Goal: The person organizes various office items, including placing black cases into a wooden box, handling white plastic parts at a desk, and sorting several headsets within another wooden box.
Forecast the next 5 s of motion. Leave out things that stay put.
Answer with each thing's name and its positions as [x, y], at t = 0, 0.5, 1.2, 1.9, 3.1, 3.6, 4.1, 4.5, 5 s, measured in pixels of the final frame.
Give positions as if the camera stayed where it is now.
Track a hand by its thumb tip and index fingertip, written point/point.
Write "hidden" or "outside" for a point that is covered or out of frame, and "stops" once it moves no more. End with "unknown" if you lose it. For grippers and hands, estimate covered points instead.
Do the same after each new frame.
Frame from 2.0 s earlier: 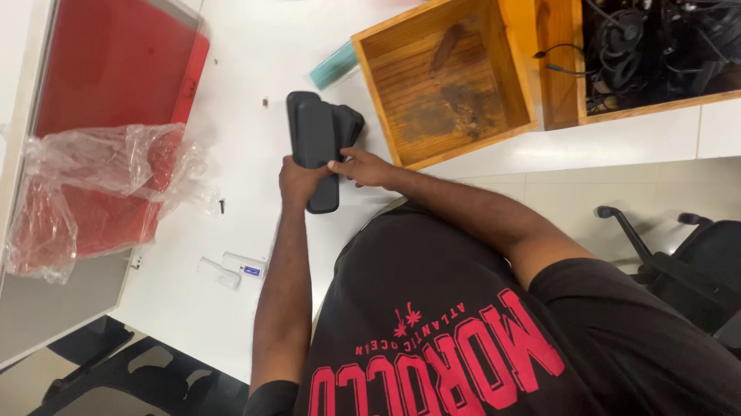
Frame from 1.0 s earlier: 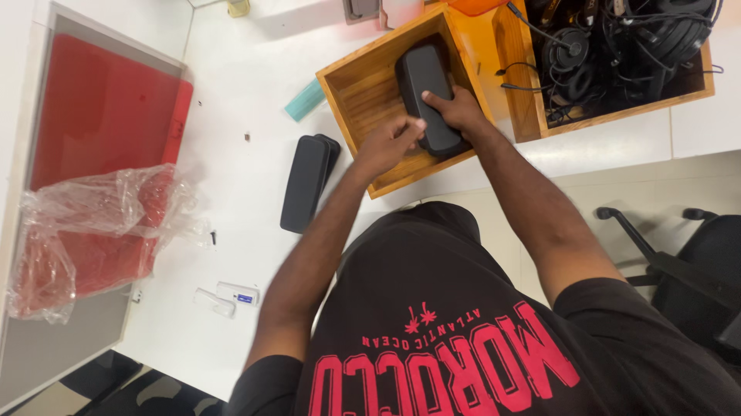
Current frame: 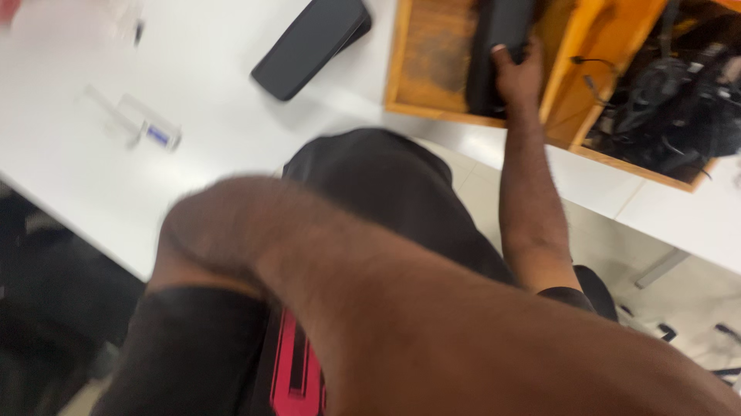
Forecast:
stack of black cases: [500, 49] [448, 50] [474, 46] [497, 63] stops
flat black case: [308, 46] [308, 46] [308, 46] [311, 77] [302, 83] [302, 85] [354, 54] [444, 66] [441, 73]
long black case: hidden hidden hidden hidden hidden hidden [291, 120] [291, 120] [314, 100]
left hand: [461, 368]/[484, 336] [454, 378]/[482, 347] [432, 70]/[430, 51] [324, 115]/[277, 67] [321, 119]/[272, 72] [319, 119]/[284, 88] [382, 81]/[342, 56] [422, 54]/[413, 53] [332, 129]/[295, 80]
right hand: [493, 50]/[524, 32] [445, 52]/[475, 24] [451, 86]/[508, 24] [534, 186]/[553, 152] [541, 329]/[546, 305] [542, 141]/[552, 115] [394, 130]/[405, 81] [428, 114]/[438, 80] [441, 92]/[459, 64]

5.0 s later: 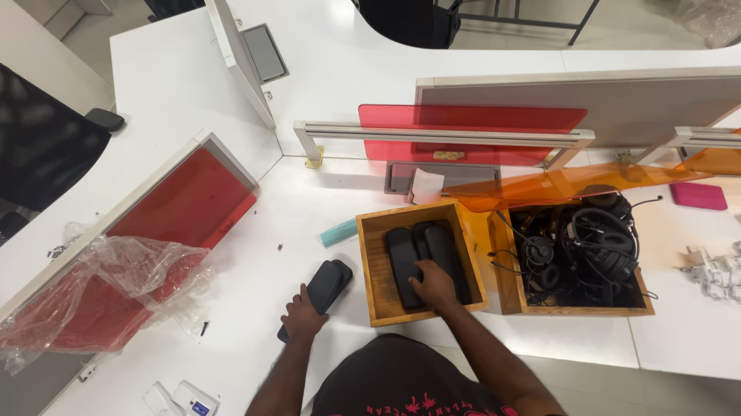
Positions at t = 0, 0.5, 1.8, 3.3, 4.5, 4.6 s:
long black case: [315, 296] [307, 286] [380, 260] [383, 274] stops
black device with oval inset: [340, 277] [340, 277] [325, 279] [409, 258] [393, 249] [388, 253]
white remote with blue label: [197, 401] [197, 401] [197, 401] [197, 401] [179, 386] [183, 383]
left hand: [329, 319]/[301, 285] [326, 296]/[297, 290] [332, 315]/[298, 293] [305, 313]/[292, 309] [223, 355]/[162, 396] unknown
right hand: [410, 280]/[418, 261] [410, 278]/[413, 266] [387, 295]/[398, 274] [413, 276]/[427, 260] [412, 279]/[420, 264] [412, 280]/[419, 266]

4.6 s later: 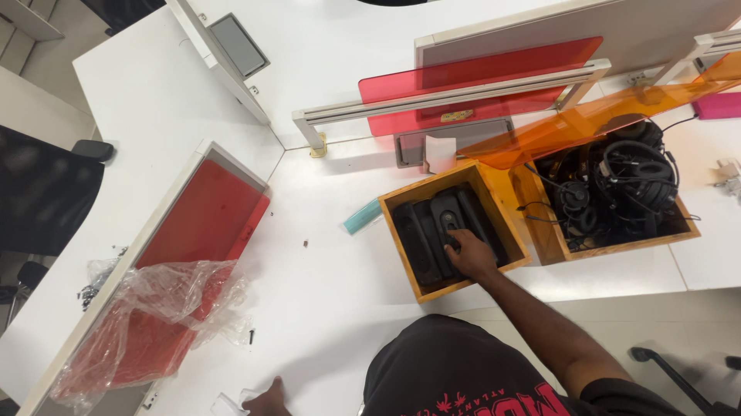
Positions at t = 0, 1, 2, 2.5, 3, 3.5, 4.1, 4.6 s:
black device with oval inset: [449, 225] [382, 287] stops
white remote with blue label: [255, 392] [281, 361] [401, 288] [393, 292] [392, 291] [394, 289] [383, 283] [397, 282]
plain white remote: [226, 407] [226, 407] [226, 407] [226, 407] outside [298, 360] [387, 278] [401, 276]
square wooden box: [453, 231] [439, 260] [390, 293] stops
right hand: [446, 248]/[449, 232] [416, 305]/[418, 286] [400, 306]/[404, 283] [392, 317]/[398, 282] [390, 324]/[396, 283] [382, 313]/[387, 290] [378, 302]/[383, 288] [394, 289]/[403, 283]

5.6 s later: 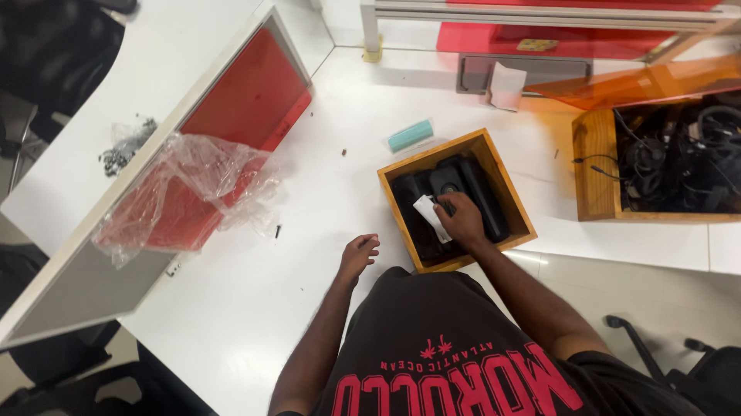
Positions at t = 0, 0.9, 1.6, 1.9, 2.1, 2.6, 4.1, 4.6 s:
teal rectangular pack: [410, 135] [396, 146] [405, 155] [427, 217] [435, 223] [428, 224] [445, 216] [445, 216]
left hand: [375, 240]/[377, 238] [344, 273]/[344, 275] [348, 256]/[348, 256] [366, 252]/[364, 246] [397, 265]/[379, 229] [397, 279]/[393, 240] [204, 327]/[186, 328] [271, 253]/[261, 245]
right hand: [437, 207]/[441, 199] [405, 150]/[401, 135] [403, 154]/[406, 142] [420, 217]/[429, 202] [422, 243]/[443, 203] [422, 261]/[441, 227] [408, 260]/[418, 236] [395, 266]/[403, 243]

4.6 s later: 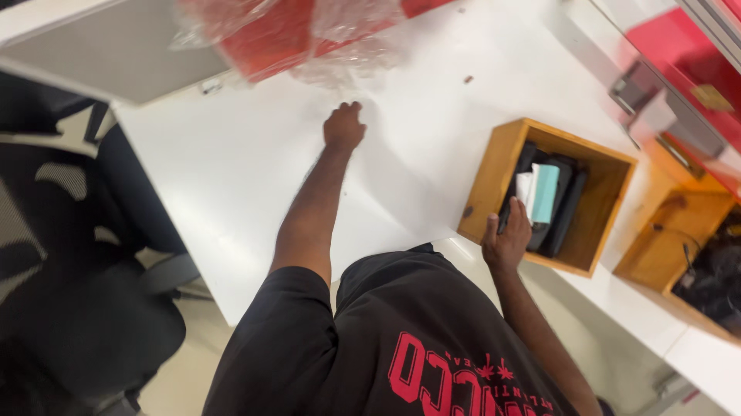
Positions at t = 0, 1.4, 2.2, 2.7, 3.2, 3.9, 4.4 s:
black screw: [351, 106] hidden [515, 192] hidden hidden hidden hidden
left hand: [363, 127]/[358, 113] [456, 133]/[446, 135] [571, 203]/[563, 199] [530, 205]/[527, 185] [497, 198]/[485, 187] [507, 205]/[498, 193] [519, 207]/[506, 195]
right hand: [491, 216]/[513, 199] [496, 224]/[526, 211] [543, 256]/[559, 243] [634, 233]/[645, 232] [623, 240]/[627, 242] [596, 247]/[595, 250] [606, 250]/[605, 245]

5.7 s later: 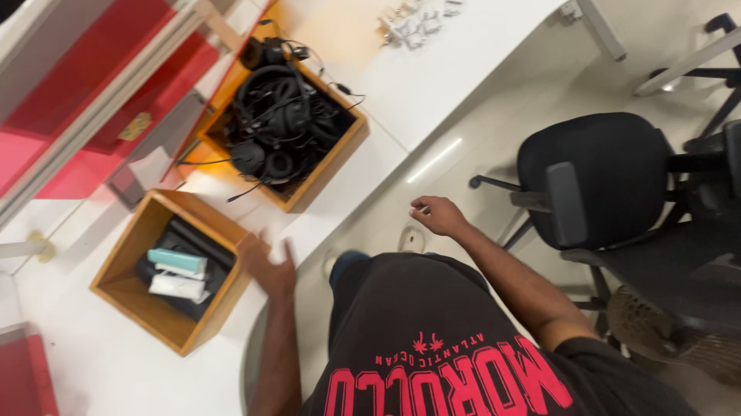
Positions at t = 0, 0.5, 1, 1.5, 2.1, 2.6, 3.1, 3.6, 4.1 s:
left hand: [285, 242]/[261, 234] [457, 64]/[450, 52] outside outside outside outside outside outside outside
right hand: [409, 215]/[412, 207] [502, 127]/[501, 124] [571, 17]/[571, 17] outside outside outside outside outside outside

